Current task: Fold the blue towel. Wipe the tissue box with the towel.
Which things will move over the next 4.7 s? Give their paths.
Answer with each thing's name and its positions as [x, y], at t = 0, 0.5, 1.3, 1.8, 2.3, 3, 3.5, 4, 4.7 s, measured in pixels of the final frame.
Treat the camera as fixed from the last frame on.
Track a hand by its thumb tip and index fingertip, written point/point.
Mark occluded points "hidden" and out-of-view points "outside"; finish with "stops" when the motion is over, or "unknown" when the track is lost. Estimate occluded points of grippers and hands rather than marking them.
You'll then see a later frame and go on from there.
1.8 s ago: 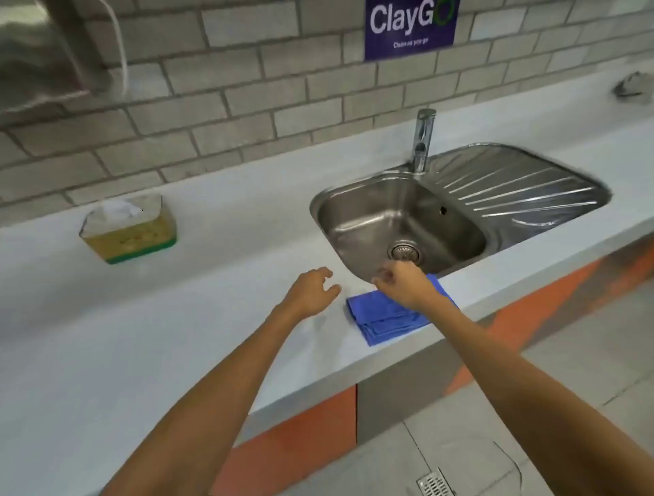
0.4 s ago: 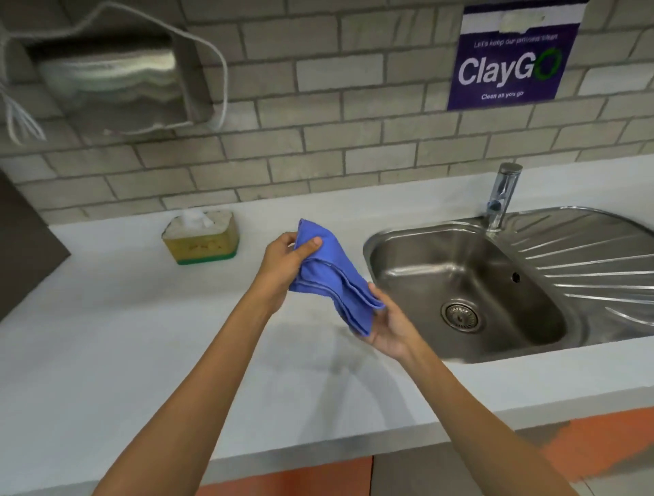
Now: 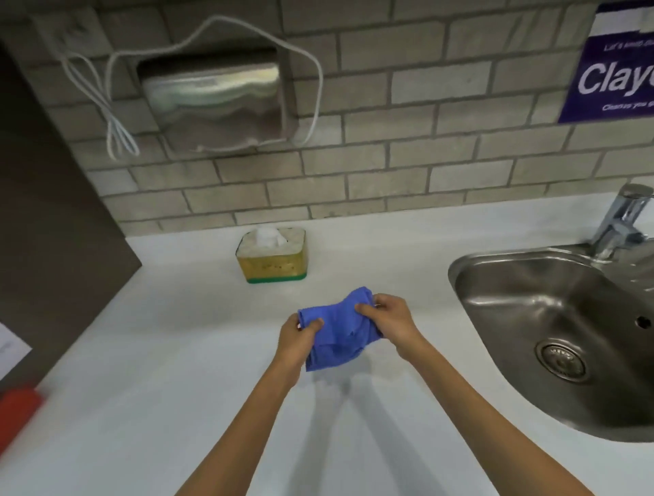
blue towel: [339, 329] [265, 311] [228, 251] [220, 270] [205, 314] [207, 298] [205, 293] [228, 282] [218, 289]
yellow and green tissue box: [273, 256] [273, 256] [271, 253] [267, 272] [262, 317] [262, 305] [265, 302] stops
left hand: [318, 322]/[317, 318] [262, 300]/[273, 303] [233, 250]/[232, 257] [226, 270]/[227, 276] [208, 299]/[209, 314] [213, 280]/[209, 297] [206, 289]/[209, 290] [244, 283]/[230, 275] [225, 293]/[209, 276]
right hand: [355, 308]/[362, 314] [278, 279]/[276, 286] [299, 246]/[297, 253] [292, 269]/[294, 267] [291, 299]/[306, 296] [290, 277]/[302, 279] [287, 278]/[294, 274] [288, 279]/[300, 269] [286, 284]/[301, 270]

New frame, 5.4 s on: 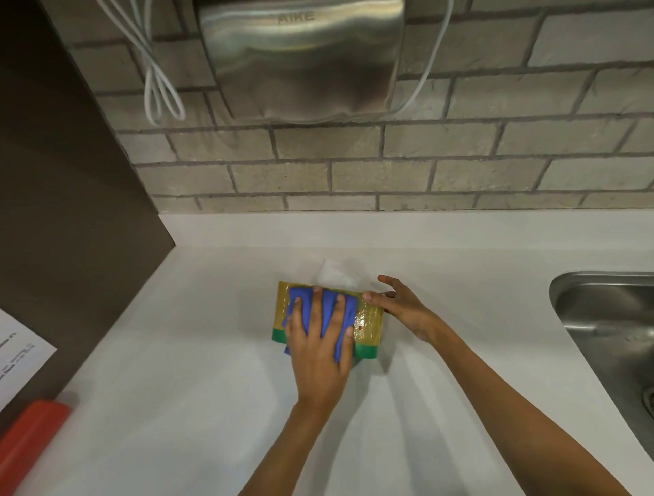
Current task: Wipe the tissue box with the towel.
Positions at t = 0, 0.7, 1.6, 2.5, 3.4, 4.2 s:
blue towel: [322, 315] [327, 332] [327, 321] [284, 338] [268, 317] [282, 347]
yellow and green tissue box: [329, 318] [328, 314] [323, 305] [313, 314] [330, 322] [333, 321]
left hand: [347, 321]/[335, 295] [348, 344]/[338, 316] [352, 328]/[334, 301] [303, 320]/[278, 324] [271, 302]/[267, 292] [288, 322]/[273, 308]
right hand: [359, 299]/[374, 279] [356, 301]/[376, 276] [353, 302]/[378, 272] [338, 311]/[350, 285] [386, 298]/[384, 303] [372, 311]/[369, 306]

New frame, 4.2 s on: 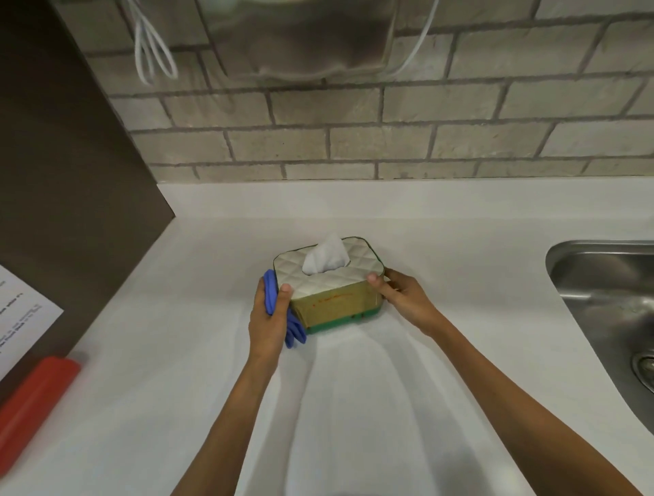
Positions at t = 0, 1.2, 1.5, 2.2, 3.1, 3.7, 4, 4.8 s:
blue towel: [280, 308] [291, 266] [292, 287] [306, 266] [327, 279] [341, 276] [332, 274] [342, 282]
yellow and green tissue box: [330, 284] [339, 278] [338, 278] [343, 273] [345, 271] [347, 269] [346, 269] [356, 270]
left hand: [286, 284]/[271, 272] [291, 269]/[274, 246] [307, 298]/[296, 266] [327, 285]/[324, 258] [353, 291]/[346, 266] [369, 292]/[361, 264] [353, 284]/[347, 260] [361, 302]/[364, 279]
right hand: [368, 274]/[365, 270] [364, 252]/[351, 260] [367, 252]/[355, 262] [372, 250]/[364, 262] [374, 252]/[366, 267] [378, 253]/[365, 269] [375, 255]/[365, 271] [383, 255]/[374, 271]

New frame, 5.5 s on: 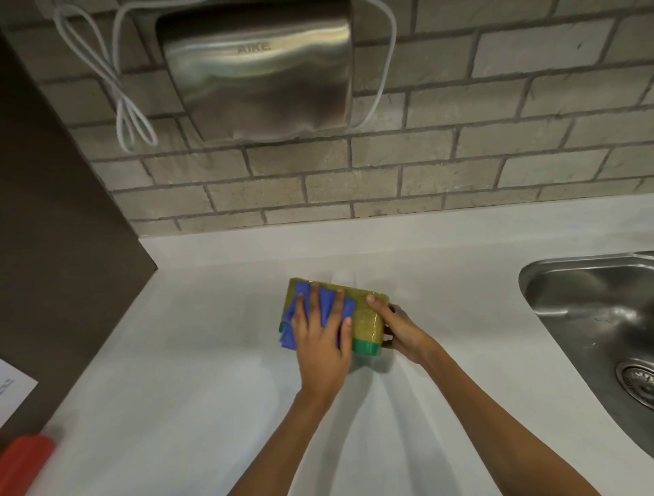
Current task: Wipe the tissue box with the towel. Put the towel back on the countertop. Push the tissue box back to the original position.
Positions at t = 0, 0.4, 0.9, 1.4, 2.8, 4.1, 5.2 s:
blue towel: [317, 312] [328, 310] [300, 330] [297, 362] outside outside hidden
yellow and green tissue box: [336, 314] [334, 303] [323, 308] [325, 315] [350, 335] [350, 335] [323, 306]
left hand: [348, 313]/[339, 293] [357, 304]/[314, 282] [300, 308]/[289, 312] [280, 345]/[291, 352] [624, 493]/[600, 465] [651, 434]/[620, 414] [294, 310]/[298, 316]
right hand: [364, 294]/[357, 307] [364, 296]/[380, 292] [347, 311]/[359, 292] [322, 367]/[341, 338] outside outside [361, 274]/[365, 272]

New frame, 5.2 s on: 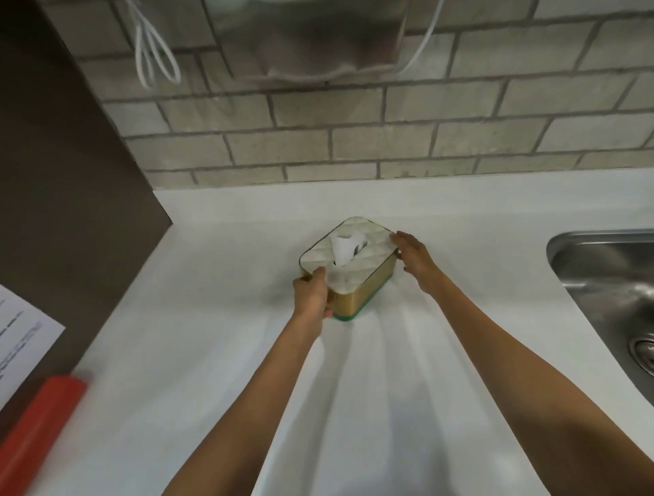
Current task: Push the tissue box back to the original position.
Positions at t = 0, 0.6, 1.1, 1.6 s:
yellow and green tissue box: [349, 267] [334, 228] [334, 220] [333, 220]
left hand: [321, 270]/[322, 276] [297, 211]/[299, 225] [297, 202]/[298, 214] [299, 205]/[294, 216]
right hand: [390, 236]/[392, 235] [365, 227]/[376, 225] [363, 221]/[374, 220] [363, 220]/[375, 219]

